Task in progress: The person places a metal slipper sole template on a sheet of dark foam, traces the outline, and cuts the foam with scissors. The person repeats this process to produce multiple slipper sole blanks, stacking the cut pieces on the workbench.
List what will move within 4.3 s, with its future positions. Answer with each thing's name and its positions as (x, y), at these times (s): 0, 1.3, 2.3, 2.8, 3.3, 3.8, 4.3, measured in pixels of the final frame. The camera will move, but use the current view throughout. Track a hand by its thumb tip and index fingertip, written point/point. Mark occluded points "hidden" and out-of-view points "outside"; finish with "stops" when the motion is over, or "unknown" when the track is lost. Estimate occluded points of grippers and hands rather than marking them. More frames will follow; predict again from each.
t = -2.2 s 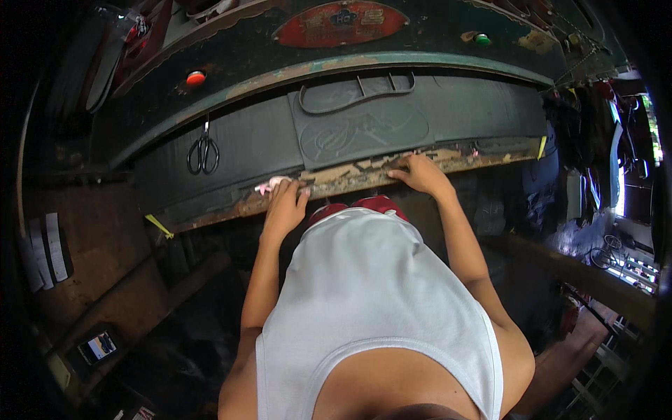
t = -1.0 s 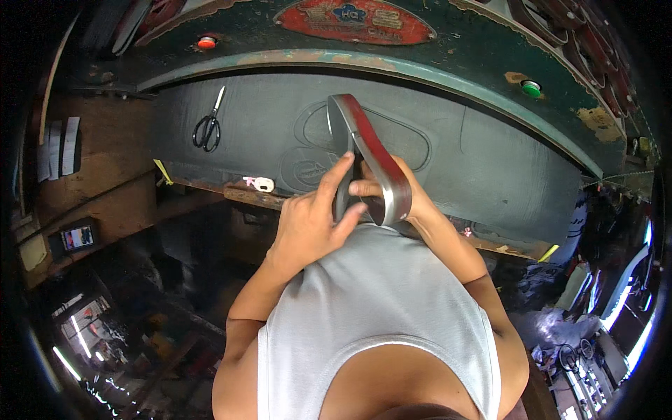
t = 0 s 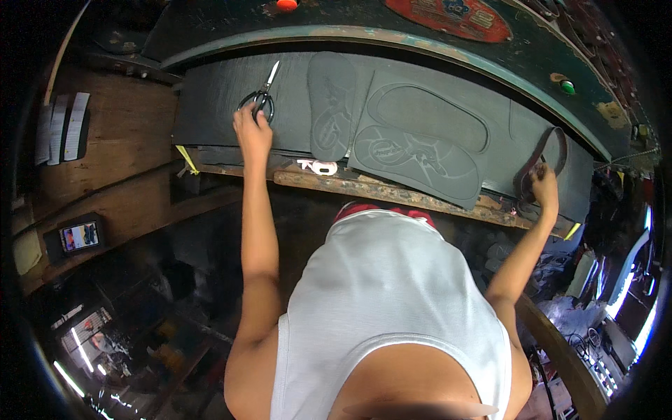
black-handled scissors: (261, 97) (410, 161) (415, 158) (416, 153) (376, 177) (308, 157) (397, 159)
dark foam sheet with sole cutout: (422, 142) (427, 182) (423, 183) (432, 184) (442, 177) (384, 157) (373, 153)
left hand: (260, 111)/(253, 104) (420, 161)/(421, 155) (420, 158)/(421, 155) (431, 150)/(428, 154) (401, 161)/(402, 154) (327, 138)/(331, 128) (410, 162)/(411, 156)
right hand: (531, 171)/(537, 163) (442, 127)/(455, 106) (430, 131)/(436, 118) (436, 132)/(443, 126) (460, 129)/(471, 120) (411, 243)/(409, 245) (427, 125)/(433, 108)

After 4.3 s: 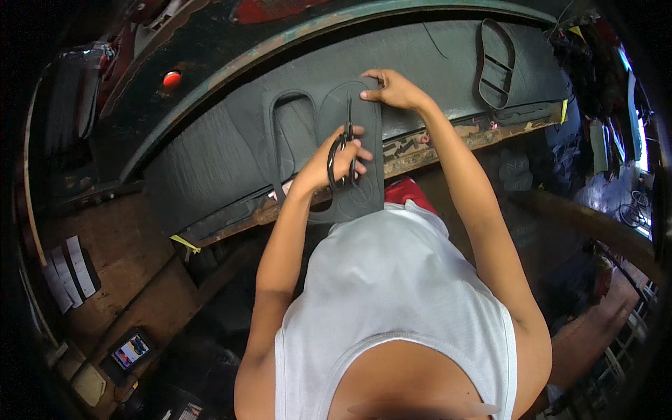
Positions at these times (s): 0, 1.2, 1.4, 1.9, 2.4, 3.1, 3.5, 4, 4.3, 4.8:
red metal sole-shaped cutting die: (496, 64) (496, 64) (496, 64) (496, 64) (496, 52) (383, 93) (391, 97) (394, 100) stops
black-handled scissors: (345, 145) (339, 138) (260, 179) (223, 151) stops
dark foam sheet with sole cutout: (323, 152) (335, 148) (415, 86) hidden hidden hidden hidden hidden hidden hidden
left hand: (358, 141)/(360, 134) (360, 125)/(359, 127) (270, 155)/(277, 141) (230, 159)/(212, 148) (237, 156)/(229, 149) (324, 150)/(297, 113) (329, 155)/(318, 147) (330, 163)/(319, 148) (333, 163)/(319, 151) (332, 159)/(319, 145)
right hand: (359, 97)/(358, 77) (368, 93)/(374, 83) (488, 75)/(502, 64) (337, 165)/(327, 147) (470, 70)/(487, 71) (411, 115)/(414, 112) (431, 122)/(445, 82) (429, 130)/(445, 93) stops

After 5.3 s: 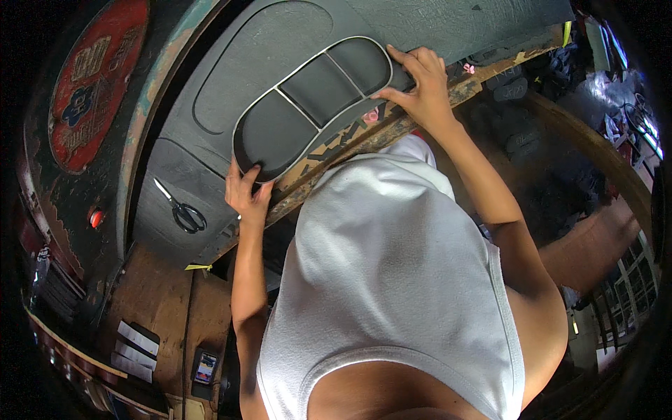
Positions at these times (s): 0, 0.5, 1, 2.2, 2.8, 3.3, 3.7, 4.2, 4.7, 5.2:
red metal sole-shaped cutting die: (308, 107) (308, 106) (301, 115) (312, 109) (307, 109) (307, 105) (308, 102) (290, 148) stops
left hand: (272, 172)/(255, 166) (268, 170)/(254, 167) (280, 173)/(243, 166) (278, 175)/(253, 161) (280, 174)/(252, 166) (278, 166)/(261, 169) (282, 162)/(263, 163) (241, 182)/(199, 187) (159, 258)/(146, 257) (143, 286)/(129, 294)
right hand: (379, 95)/(387, 48) (377, 94)/(385, 48) (382, 88)/(391, 47) (387, 99)/(392, 54) (383, 109)/(394, 50) (382, 102)/(391, 52) (388, 82)/(393, 53) (404, 69)/(400, 41) unknown

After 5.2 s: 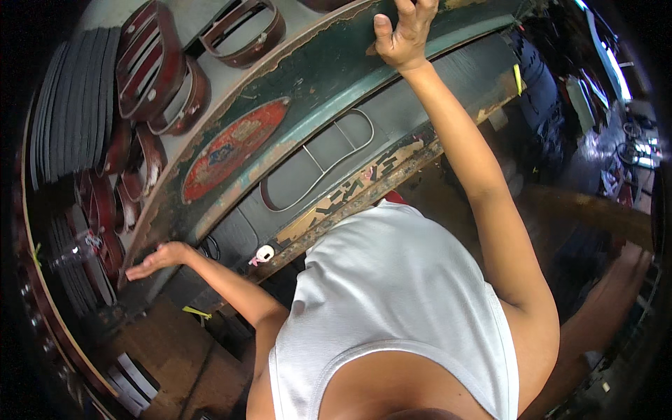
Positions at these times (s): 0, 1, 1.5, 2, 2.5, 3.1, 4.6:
red metal sole-shaped cutting die: (315, 161) (315, 161) (315, 161) (315, 161) (315, 161) (315, 161) (297, 158)
left hand: (144, 265)/(126, 271) (167, 284)/(153, 294) (188, 291)/(171, 295) (282, 251)/(278, 245) (283, 247)/(281, 241) (279, 239)/(274, 235) (256, 203)/(253, 205)
right hand: (376, 13)/outside (418, 60)/(439, 25) (404, 94)/(412, 72) (350, 217)/(344, 194) (351, 212)/(350, 190) (341, 209)/(342, 184) (335, 161)/(326, 158)

